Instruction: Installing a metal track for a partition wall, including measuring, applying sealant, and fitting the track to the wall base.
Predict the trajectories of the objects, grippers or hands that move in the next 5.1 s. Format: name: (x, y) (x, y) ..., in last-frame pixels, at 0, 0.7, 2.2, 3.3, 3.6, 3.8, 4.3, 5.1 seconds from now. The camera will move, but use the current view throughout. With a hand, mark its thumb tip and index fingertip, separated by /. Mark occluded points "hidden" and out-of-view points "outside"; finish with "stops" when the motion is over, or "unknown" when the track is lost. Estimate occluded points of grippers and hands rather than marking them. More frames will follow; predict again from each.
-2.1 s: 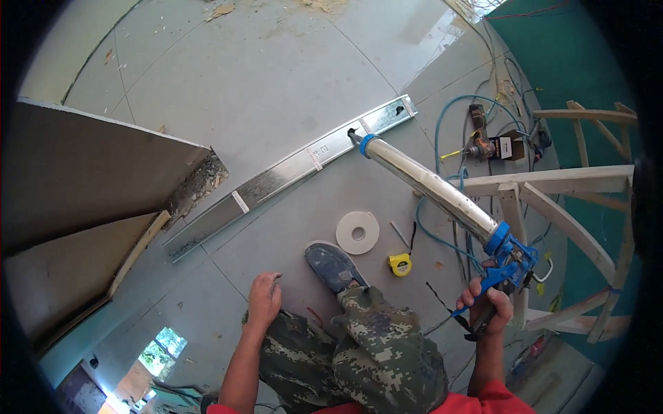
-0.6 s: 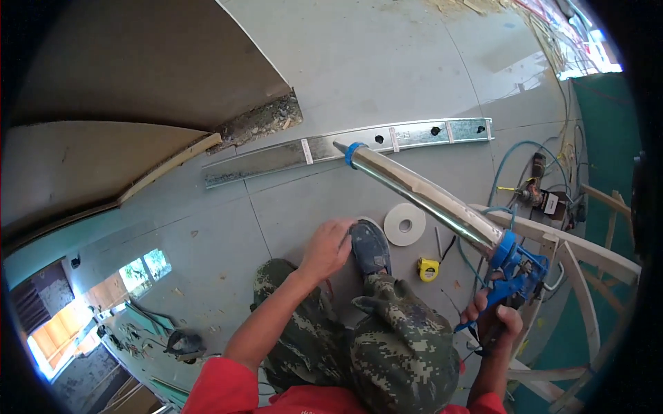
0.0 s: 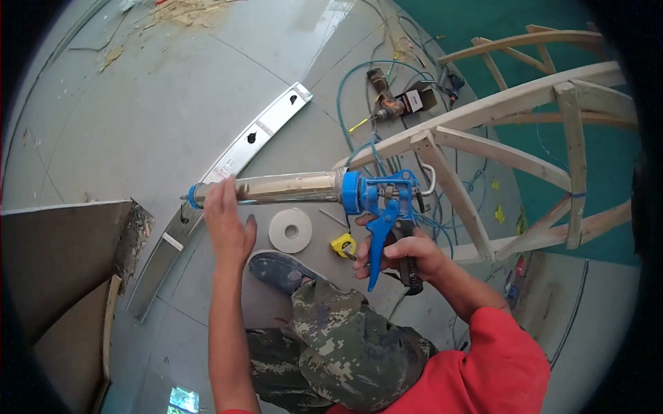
silver and blue caulking gun: (311, 187) (291, 215) (247, 289) (276, 152) (262, 157) (235, 173) (219, 211) (209, 177)
left hand: (245, 217)/(227, 184) (234, 233)/(231, 208) (199, 303)/(203, 283) (306, 269)/(279, 196) (240, 195)/(207, 158) (236, 122)/(218, 124) (193, 189)/(208, 125) (186, 141)/(179, 119)
right hand: (390, 252)/(362, 230) (402, 255)/(404, 227) (313, 299)/(284, 258) (295, 164)/(277, 191) (280, 203)/(269, 207) (264, 250)/(263, 206) (294, 285)/(250, 252) (249, 243)/(241, 182)

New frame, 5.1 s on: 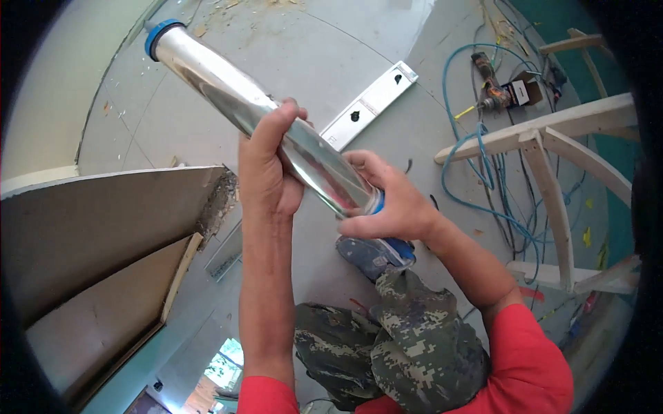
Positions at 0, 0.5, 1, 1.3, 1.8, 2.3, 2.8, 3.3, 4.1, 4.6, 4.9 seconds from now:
silver and blue caulking gun: (306, 155) (294, 150) (273, 203) (300, 185) (304, 155) (360, 157) (387, 189) (387, 193) outside outside (205, 407)
left hand: (281, 118)/(272, 95) (287, 115)/(279, 110) (244, 188)/(242, 112) (278, 159)/(269, 100) (311, 123)/(306, 118) (316, 114)/(327, 115) (337, 174)/(346, 173) (341, 181)/(350, 180) (173, 322)/(184, 301) (196, 397)/(197, 385) (190, 392)/(196, 382)
right hand: (342, 227)/(341, 163) (342, 221)/(361, 159) (341, 276)/(327, 214) (375, 273)/(328, 235) (371, 248)/(367, 182) (512, 195)/(441, 216) (523, 261)/(484, 250) (500, 268)/(483, 264) (485, 371)/(436, 253) outside/(238, 412) outside/(250, 405)

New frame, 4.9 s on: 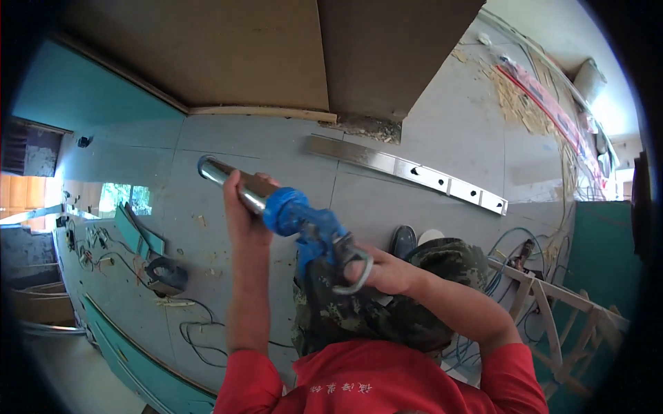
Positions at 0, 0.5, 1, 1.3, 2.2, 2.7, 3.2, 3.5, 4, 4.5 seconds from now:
silver and blue caulking gun: (264, 200) (235, 244) (244, 260) (241, 255) (246, 270) stops
metal track channel: (416, 173) (416, 173) (398, 173) (403, 171) (433, 185) (444, 190) (466, 227) (486, 241) (486, 259) (482, 256)
left hand: (233, 173)/(252, 176) (246, 246)/(235, 246) (259, 263)/(252, 268) (252, 257)/(239, 261) (439, 214)/(433, 210) (429, 200)/(435, 195) (398, 313)/(404, 302) (410, 291)/(433, 286) (401, 319)/(414, 313) (345, 229)/(350, 231)
right hand: (346, 273)/(323, 243) (394, 195)/(401, 166) (377, 173)/(377, 153) (382, 170)/(380, 153) (433, 202)/(433, 156) (476, 218)/(463, 213) (484, 253)/(475, 239) (469, 275)/(460, 258) (453, 312)/(450, 297) (448, 314)/(442, 304)

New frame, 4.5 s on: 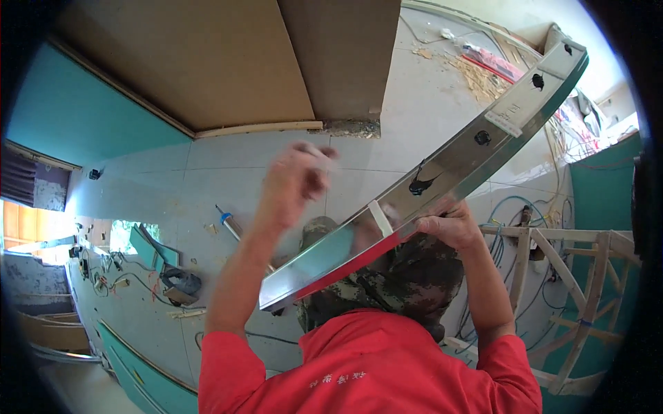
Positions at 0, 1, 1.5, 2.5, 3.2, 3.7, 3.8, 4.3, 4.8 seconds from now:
metal track channel: (440, 181) (371, 153) (367, 161) (374, 171) (342, 162) (324, 154) (324, 153) (325, 153) (322, 146)
left hand: (309, 163)/(313, 163) (383, 140)/(391, 124) (377, 138)/(385, 131) (285, 83)/(279, 74) (338, 30)/(342, 15) (352, 31)/(359, 15) (352, 30)/(361, 16) outside outside
right hand: (417, 227)/(412, 224) (329, 261)/(328, 262) (333, 269)/(328, 268) (341, 279)/(337, 280) (310, 299)/(308, 299) (304, 304)/(298, 303) (305, 309)/(299, 308) (308, 307)/(305, 307) (313, 307)/(304, 306)

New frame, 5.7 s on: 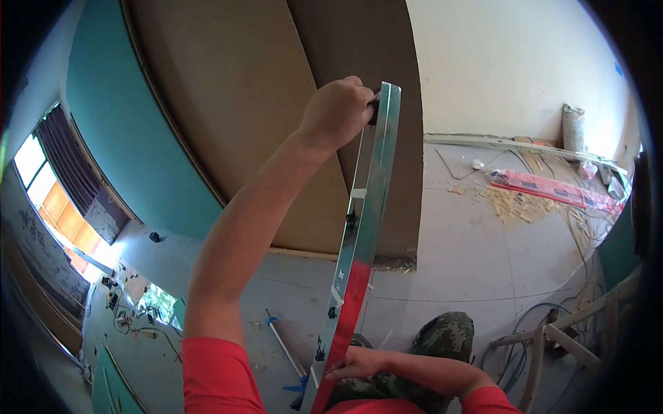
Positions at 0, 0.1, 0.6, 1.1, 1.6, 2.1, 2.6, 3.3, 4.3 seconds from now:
metal track channel: (353, 264) (352, 264) (358, 260) (405, 292) (406, 273) (442, 276) (447, 286) (462, 259) (461, 264)
left hand: (369, 106)/(363, 107) (366, 103)/(360, 105) (384, 97)/(380, 91) (158, 245)/(163, 235) (367, 298)/(380, 294) (407, 277)/(416, 279) (417, 282)/(422, 286) (398, 268)/(401, 269) (392, 266)/(394, 267)
right hand: (331, 378)/(327, 380) (331, 378)/(327, 380) (333, 382)/(331, 382) (388, 313)/(383, 313) (417, 256)/(416, 257) (491, 277)/(481, 300) (507, 289)/(502, 292) (492, 260)/(490, 267) (496, 267)/(494, 273)

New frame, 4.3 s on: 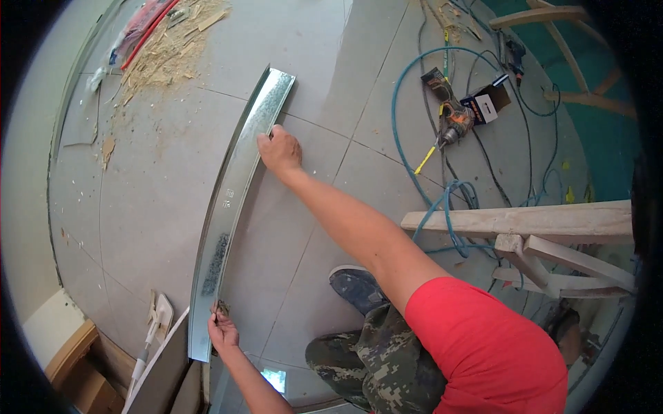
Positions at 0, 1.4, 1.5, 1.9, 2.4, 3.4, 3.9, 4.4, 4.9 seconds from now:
metal track channel: (228, 202) (241, 232) (241, 231) (237, 234) (231, 233) (230, 243) (233, 221) (227, 204) (230, 200)
left hand: (213, 314)/(213, 307) (230, 296)/(234, 290) (229, 297)/(233, 290) (226, 298)/(230, 291) (224, 296)/(227, 290) (223, 304)/(227, 297) (219, 313)/(223, 310) (217, 308)/(219, 311) (218, 305)/(219, 307)
right hand: (264, 136)/(272, 141) (310, 102)/(312, 108) (309, 104)/(311, 110) (302, 111)/(305, 116) (293, 105)/(297, 109) (274, 131)/(281, 135) (276, 138)/(283, 142) (262, 131)/(267, 135) (269, 123)/(273, 128)

